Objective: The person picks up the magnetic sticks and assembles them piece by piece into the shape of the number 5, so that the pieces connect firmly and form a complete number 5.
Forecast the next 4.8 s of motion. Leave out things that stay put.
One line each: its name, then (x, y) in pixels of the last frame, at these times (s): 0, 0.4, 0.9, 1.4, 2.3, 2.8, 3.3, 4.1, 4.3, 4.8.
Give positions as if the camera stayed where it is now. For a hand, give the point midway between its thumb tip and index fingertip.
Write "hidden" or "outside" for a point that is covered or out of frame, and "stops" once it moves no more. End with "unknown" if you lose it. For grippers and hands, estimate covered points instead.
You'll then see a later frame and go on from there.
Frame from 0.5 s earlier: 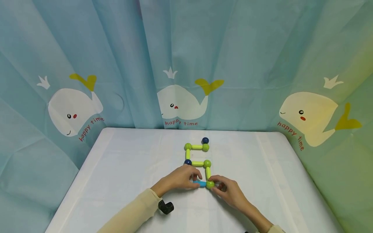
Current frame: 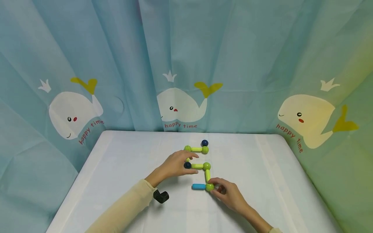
dark blue magnetic ball: (205, 143) (205, 143) (205, 143) (205, 143) (204, 142) (203, 141) (199, 139) (188, 144) (182, 150) (180, 178)
left hand: (205, 165) (205, 152) (210, 141) (212, 138) (213, 143) (211, 142) (207, 140) (196, 145) (190, 152) (188, 179)

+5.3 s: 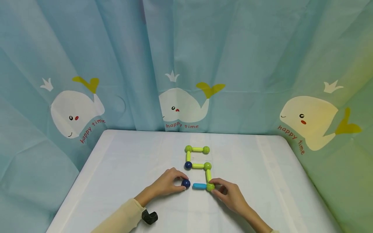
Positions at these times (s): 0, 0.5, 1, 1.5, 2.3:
dark blue magnetic ball: (186, 184) (188, 184) (188, 183) (188, 175) (186, 170)
green and blue magnetic stick assembly: (198, 166) (198, 166) (198, 165) (197, 159) (196, 154)
left hand: (194, 185) (197, 185) (197, 183) (196, 175) (195, 170)
right hand: (217, 187) (216, 187) (216, 186) (215, 178) (214, 172)

